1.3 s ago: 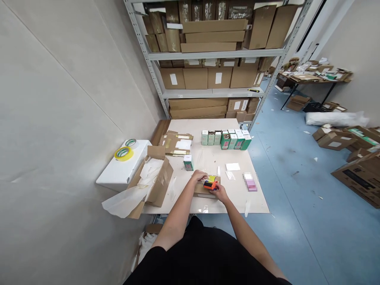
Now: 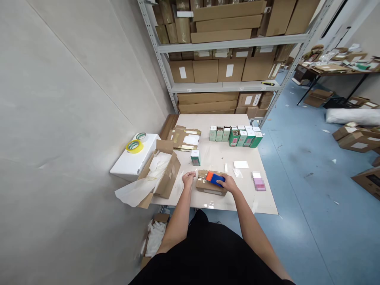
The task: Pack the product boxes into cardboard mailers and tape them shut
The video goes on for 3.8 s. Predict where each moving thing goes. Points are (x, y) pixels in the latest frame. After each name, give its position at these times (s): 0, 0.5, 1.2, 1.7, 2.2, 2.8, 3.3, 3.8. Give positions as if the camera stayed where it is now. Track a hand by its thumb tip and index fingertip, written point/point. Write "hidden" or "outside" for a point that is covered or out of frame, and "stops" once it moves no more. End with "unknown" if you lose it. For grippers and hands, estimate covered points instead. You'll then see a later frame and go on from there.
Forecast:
orange and blue tape dispenser: (215, 179) (209, 179) (207, 177) (209, 177) (215, 178) (243, 181) (242, 181) (237, 182)
left hand: (196, 173)/(195, 173) (194, 177)/(193, 179) (200, 188)/(200, 170) (202, 186)/(204, 172) (202, 184)/(203, 173) (203, 179)/(201, 171) (203, 175)/(200, 169) (202, 186)/(204, 171)
right hand: (217, 181)/(218, 178) (212, 180)/(214, 178) (210, 179)/(213, 177) (212, 179)/(214, 178) (217, 180)/(220, 179) (244, 184)/(248, 184) (242, 184)/(245, 182) (239, 189)/(240, 186)

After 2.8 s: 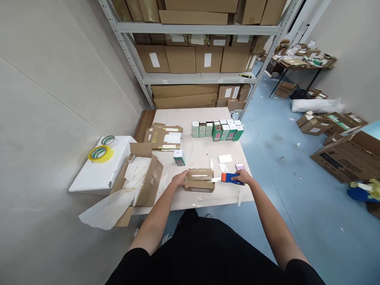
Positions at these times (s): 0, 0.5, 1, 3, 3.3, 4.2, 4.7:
small brown cardboard mailer: (199, 180) (200, 180) (199, 179) (200, 172) (201, 173) (203, 179) (204, 174)
left hand: (190, 181)/(186, 172) (190, 177)/(186, 171) (189, 188)/(190, 172) (192, 181)/(184, 172) (189, 179)/(184, 168) (196, 183)/(198, 181) (198, 174)/(200, 162)
right hand: (230, 180)/(234, 179) (229, 180)/(231, 178) (226, 184)/(227, 181) (214, 177)/(213, 175) (222, 175)/(219, 172) (213, 188)/(213, 179) (212, 187)/(212, 181)

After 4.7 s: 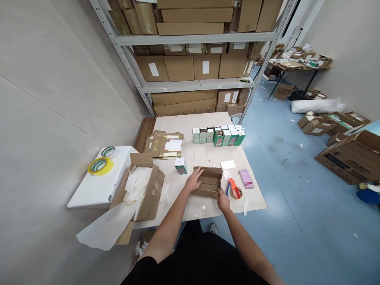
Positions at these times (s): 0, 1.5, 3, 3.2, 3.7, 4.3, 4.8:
small brown cardboard mailer: (207, 182) (183, 202) (168, 221) (170, 221) (172, 216) (179, 202) (204, 184)
white foam padding scrap: hidden hidden hidden hidden (154, 188) (169, 175) (206, 183)
left hand: (201, 182)/(203, 170) (177, 224)/(179, 219) (160, 241)/(165, 235) (160, 243)/(165, 237) (165, 239)/(168, 234) (173, 222)/(175, 216) (196, 202)/(198, 198)
right hand: (217, 196)/(216, 189) (190, 203)/(187, 192) unknown

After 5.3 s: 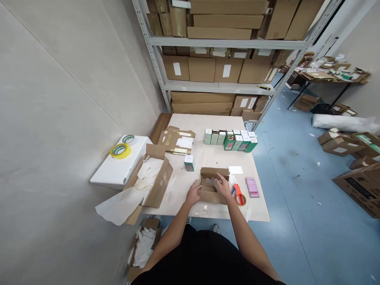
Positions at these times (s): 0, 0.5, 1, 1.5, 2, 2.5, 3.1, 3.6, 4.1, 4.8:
small brown cardboard mailer: (214, 186) (213, 186) (213, 186) (213, 186) (213, 186) (213, 186) (211, 189) (184, 191) (176, 195) (177, 194)
green and white product box: (189, 163) (188, 163) (182, 165) (189, 165) (216, 181) (213, 182) (210, 190) (185, 193) (203, 186) (203, 186)
left hand: (200, 193)/(202, 186) (185, 169)/(185, 162) (179, 164)/(177, 161) (176, 163)/(174, 161) (202, 179)/(204, 177) (205, 186)/(206, 177) (204, 202)/(205, 202) (184, 207)/(185, 207) (173, 207)/(173, 209) (172, 206)/(173, 207)
right hand: (215, 179)/(215, 173) (193, 160)/(195, 159) (183, 163)/(181, 164) (193, 166)/(201, 161) (225, 183)/(232, 177) (231, 182)/(234, 174) (221, 189)/(220, 181) (189, 189)/(187, 180) (156, 176)/(152, 171) (160, 171)/(157, 172)

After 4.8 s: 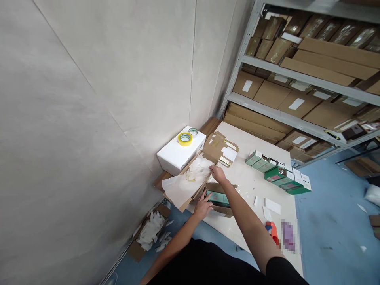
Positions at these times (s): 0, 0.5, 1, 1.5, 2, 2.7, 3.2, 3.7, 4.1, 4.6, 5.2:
small brown cardboard mailer: (218, 199) (227, 199) (242, 210) (241, 213) (241, 209) (240, 208) (237, 206) (234, 206) (234, 205) (237, 207) (238, 210)
orange and blue tape dispenser: (272, 232) (272, 232) (272, 232) (272, 232) (272, 232) (272, 232) (273, 228) (268, 229) (265, 232) (267, 218) (251, 214)
white foam padding strip: (208, 169) (241, 181) (259, 215) (261, 217) (261, 217) hidden hidden hidden hidden hidden hidden
left hand: (212, 209)/(212, 210) (222, 209)/(222, 210) (234, 218)/(237, 213) (231, 218)/(227, 202) (234, 216)/(229, 200) (239, 212)/(241, 204) (238, 215)/(238, 204) (236, 213)/(236, 203) (236, 214)/(236, 204) (237, 214)/(238, 205) (240, 201)/(243, 196)
right hand: (212, 171)/(208, 170) (245, 193)/(240, 188) (257, 225)/(254, 216) (262, 244)/(258, 228) (260, 226)/(260, 232) (258, 226)/(260, 227) (271, 230)/(271, 226) (262, 226)/(269, 227) (266, 237)/(267, 234) (268, 225)/(269, 219) (251, 220)/(252, 212)

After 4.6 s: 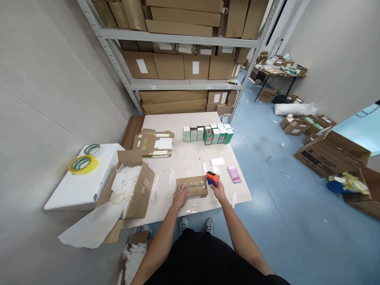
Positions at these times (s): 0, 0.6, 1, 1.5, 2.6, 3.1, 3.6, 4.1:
orange and blue tape dispenser: (213, 179) (198, 186) (197, 186) (197, 185) (207, 184) (209, 185) (209, 186) (205, 186)
left hand: (189, 195)/(188, 186) (181, 185)/(184, 178) (190, 181)/(194, 175) (188, 178)/(190, 179) (169, 186)/(171, 186) (177, 187)/(176, 188) (178, 188)/(173, 184) (198, 200)/(200, 178)
right hand: (210, 185)/(211, 179) (193, 193)/(195, 185) (194, 194)/(193, 187) (197, 187)/(198, 188) (206, 183)/(211, 185) stops

